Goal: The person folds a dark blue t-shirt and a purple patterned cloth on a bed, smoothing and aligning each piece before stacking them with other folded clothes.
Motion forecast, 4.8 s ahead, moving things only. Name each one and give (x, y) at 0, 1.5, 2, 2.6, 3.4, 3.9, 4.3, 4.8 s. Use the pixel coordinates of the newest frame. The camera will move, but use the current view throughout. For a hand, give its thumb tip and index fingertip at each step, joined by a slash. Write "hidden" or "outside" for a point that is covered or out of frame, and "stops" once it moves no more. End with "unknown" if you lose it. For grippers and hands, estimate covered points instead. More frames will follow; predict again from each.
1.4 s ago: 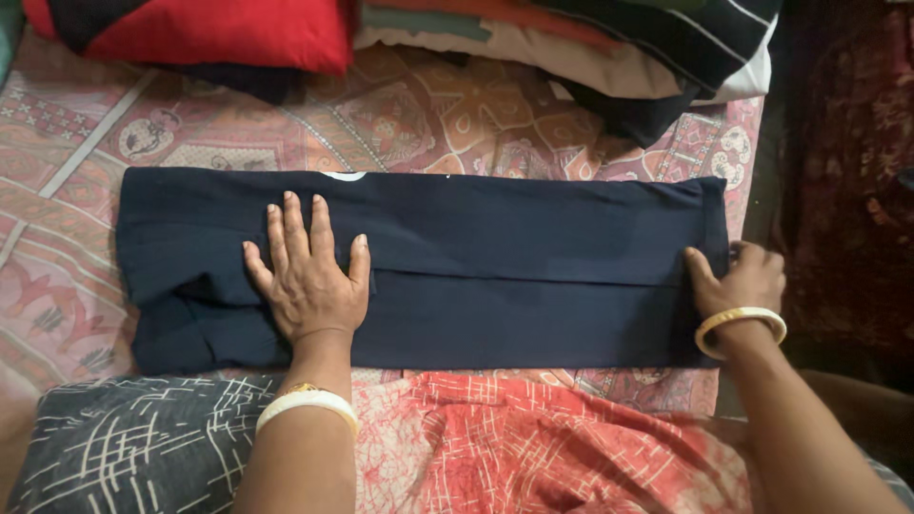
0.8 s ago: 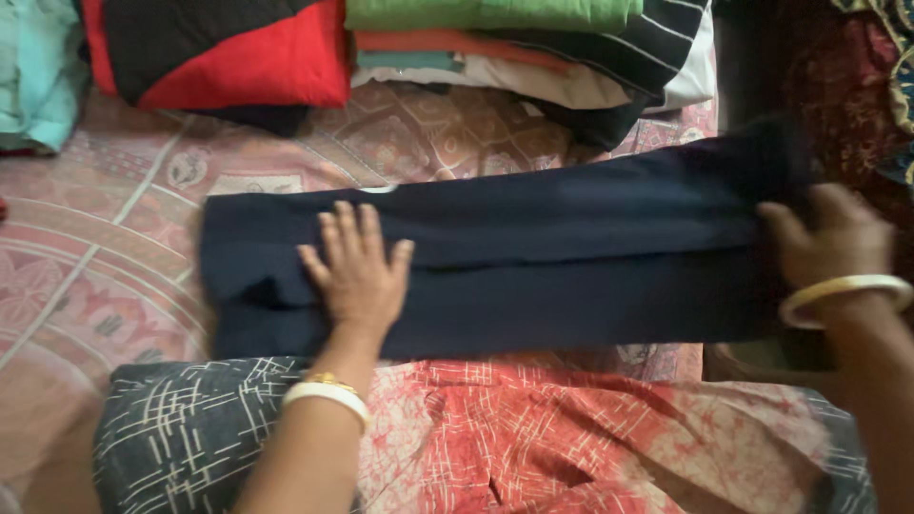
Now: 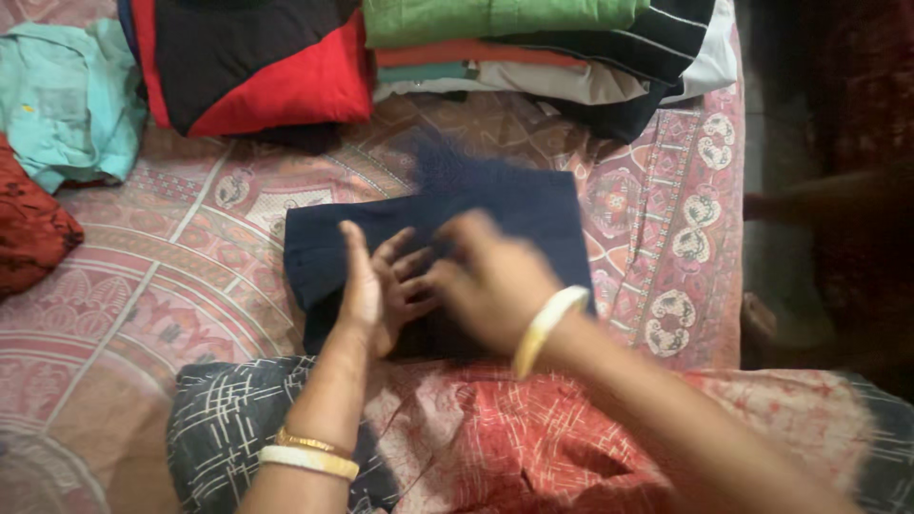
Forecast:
dark blue t-shirt: (443, 257) (417, 263) (428, 261) (422, 269) (496, 281) (511, 281) (513, 274) (505, 257)
left hand: (343, 231)/(411, 234) (432, 214)/(405, 171) (379, 246)/(334, 205) (468, 327)/(397, 257) (519, 378)/(487, 295) (444, 359)/(396, 308) (413, 356)/(384, 339) (488, 278)/(459, 224)
right hand: (439, 272)/(455, 235) (484, 287)/(500, 234) (487, 286)/(503, 233) (502, 282)/(545, 235) (599, 289)/(604, 240) (594, 279)/(607, 236) (542, 299)/(563, 246) (536, 276)/(563, 224)

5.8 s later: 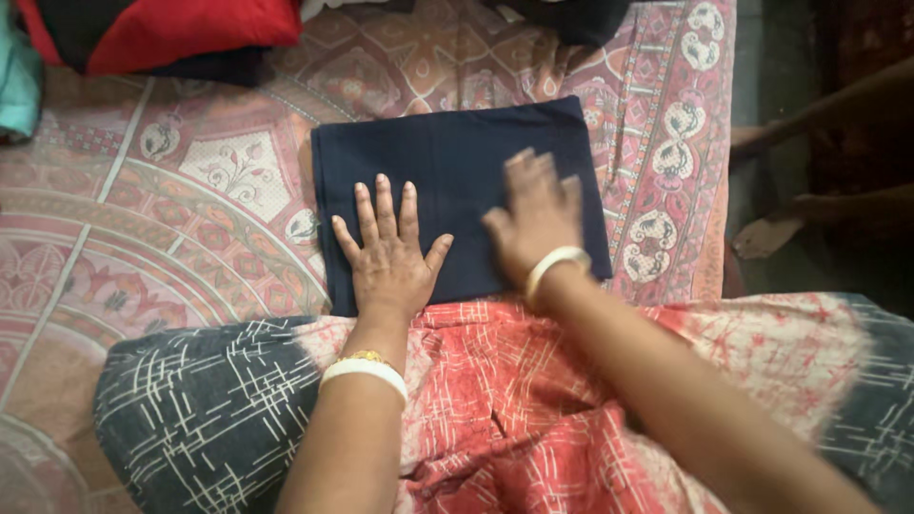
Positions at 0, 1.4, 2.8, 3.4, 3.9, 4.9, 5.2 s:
dark blue t-shirt: (457, 204) (457, 204) (379, 216) (460, 200) (472, 203) (461, 197) (461, 197)
left hand: (448, 239)/(408, 185) (478, 245)/(433, 181) (346, 216)/(298, 200) (374, 206)/(373, 205) (478, 231)/(443, 181) (462, 164)/(409, 120) (465, 216)/(414, 174)
right hand: (496, 209)/(523, 152) (511, 209)/(541, 157) (406, 220)/(421, 194) (467, 251)/(443, 220) (480, 233)/(487, 179) (470, 182)/(479, 121) (469, 215)/(490, 159)

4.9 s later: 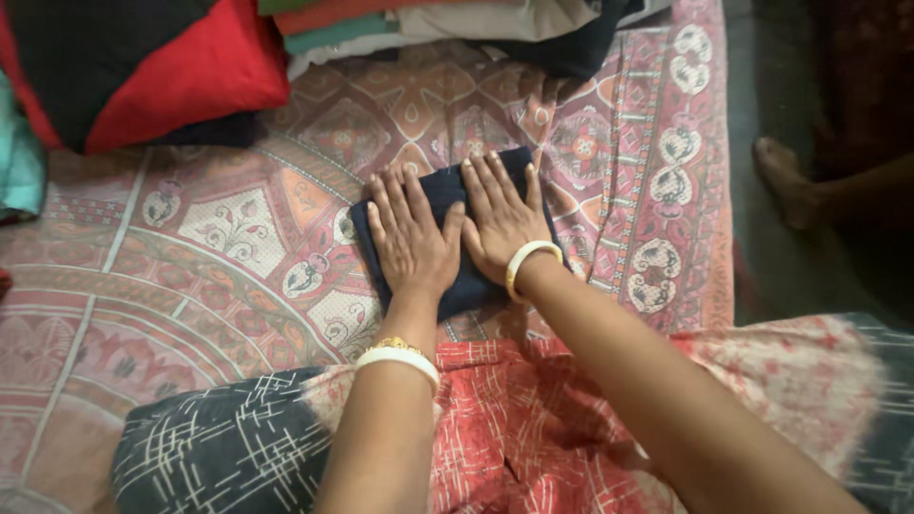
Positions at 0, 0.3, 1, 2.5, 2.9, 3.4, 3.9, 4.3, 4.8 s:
left hand: (457, 205)/(402, 165) (463, 258)/(410, 218) (444, 262)/(406, 224) (451, 217)/(378, 181) (460, 264)/(393, 214) (456, 246)/(394, 210) (452, 218)/(392, 179) (457, 252)/(398, 206) (452, 278)/(394, 234)
right hand: (466, 222)/(472, 162) (467, 256)/(484, 200) (441, 231)/(450, 176) (469, 209)/(498, 152) (476, 228)/(505, 170) (468, 240)/(494, 185) (465, 219)/(479, 164) (465, 235)/(491, 177) (474, 256)/(497, 198)

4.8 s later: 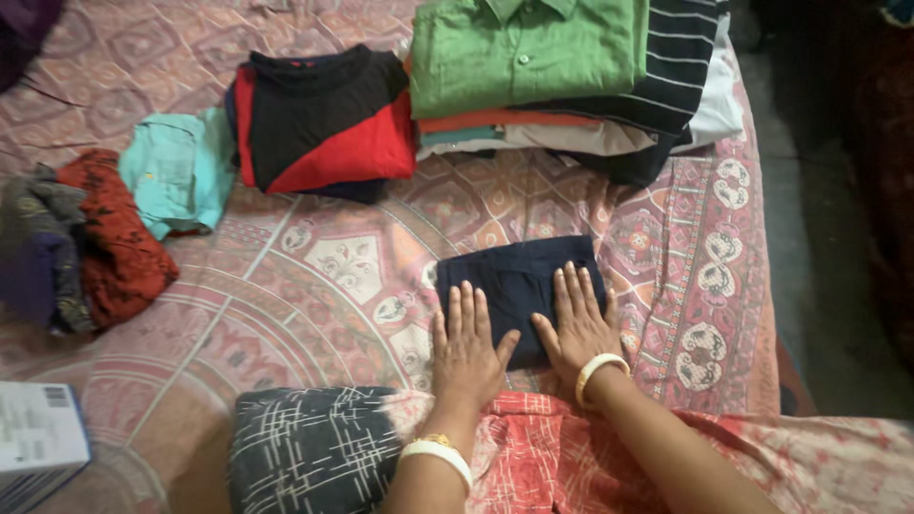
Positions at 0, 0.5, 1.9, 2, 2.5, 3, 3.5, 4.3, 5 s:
dark blue t-shirt: (521, 304) (521, 304) (521, 304) (521, 304) (523, 295) (389, 119) (335, 80) stops
purple patterned cloth: (40, 250) (40, 250) (40, 250) (40, 250) (40, 250) (40, 250) (40, 250) (41, 234) (155, 87)
left hand: (517, 332)/(474, 288) (519, 285)/(466, 242) (515, 301)/(459, 255) (516, 302)/(459, 255) (493, 314)/(431, 281) (327, 141)/(277, 112) (202, 250)/(136, 236) (122, 244)/(83, 249) (98, 118)/(78, 60)
right hand: (537, 317)/(563, 271) (525, 277)/(552, 231) (544, 285)/(579, 243) (543, 287)/(578, 242) (563, 304)/(609, 271) (442, 130)/(463, 101) (528, 304)/(520, 267) (548, 304)/(546, 296) (503, 348)/(513, 294)

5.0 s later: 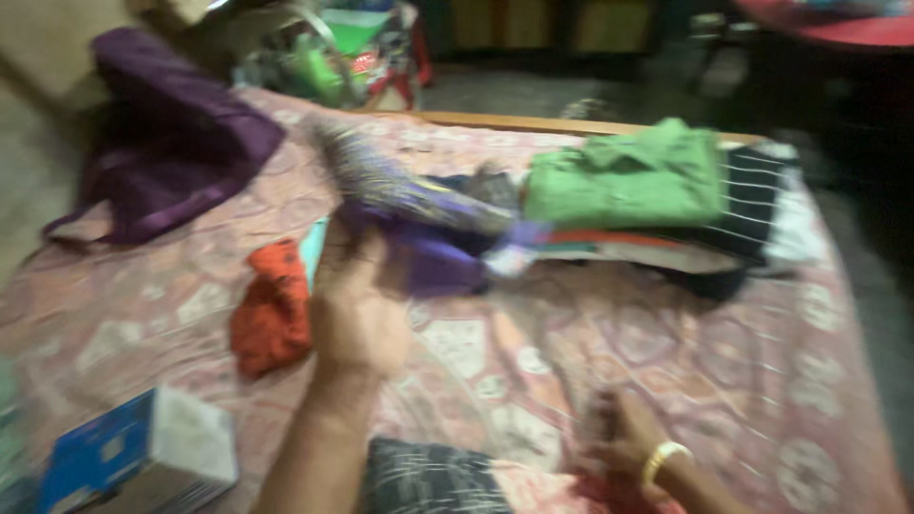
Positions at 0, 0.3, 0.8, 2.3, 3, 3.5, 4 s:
purple patterned cloth: (421, 228) (867, 408) outside (568, 407) (561, 404) (543, 408) (543, 408)
left hand: (368, 240)/(366, 208) (700, 343)/(710, 303) (575, 445)/(546, 394) (351, 342)/(353, 344) (516, 377)/(472, 349) (493, 365)/(448, 343) (571, 394)/(524, 360)
right hand: (582, 452)/(591, 399) (666, 396)/(671, 346) (785, 492)/(768, 436) (781, 467)/(748, 404) (665, 434)/(668, 390) (672, 389)/(689, 349) (681, 387)/(699, 347)

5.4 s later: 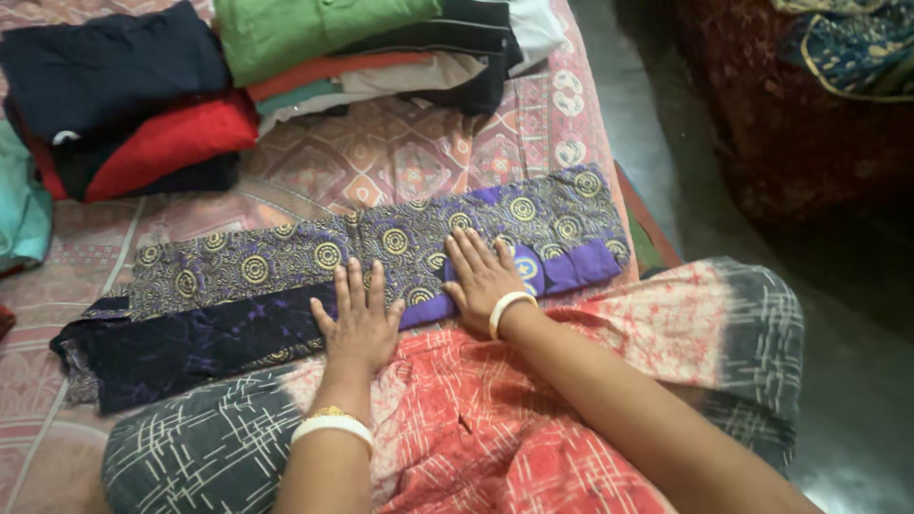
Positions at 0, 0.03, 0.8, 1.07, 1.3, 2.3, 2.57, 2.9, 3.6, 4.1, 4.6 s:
left hand: (401, 300)/(375, 260) (401, 299)/(375, 259) (403, 287)/(378, 248) (396, 293)/(372, 256) (390, 308)/(361, 272) (400, 296)/(374, 254) (395, 303)/(369, 261) (393, 305)/(365, 264) (359, 297)/(368, 274) (385, 280)/(391, 249) (375, 287)/(378, 247)
right hand: (448, 283)/(452, 237) (446, 283)/(450, 237) (410, 278)/(411, 232) (419, 285)/(420, 238) (426, 295)/(427, 246) (431, 273)/(437, 227) (517, 229)/(532, 191) (455, 273)/(465, 225) (441, 273)/(459, 227) (424, 285)/(434, 233) (458, 269)/(470, 228)

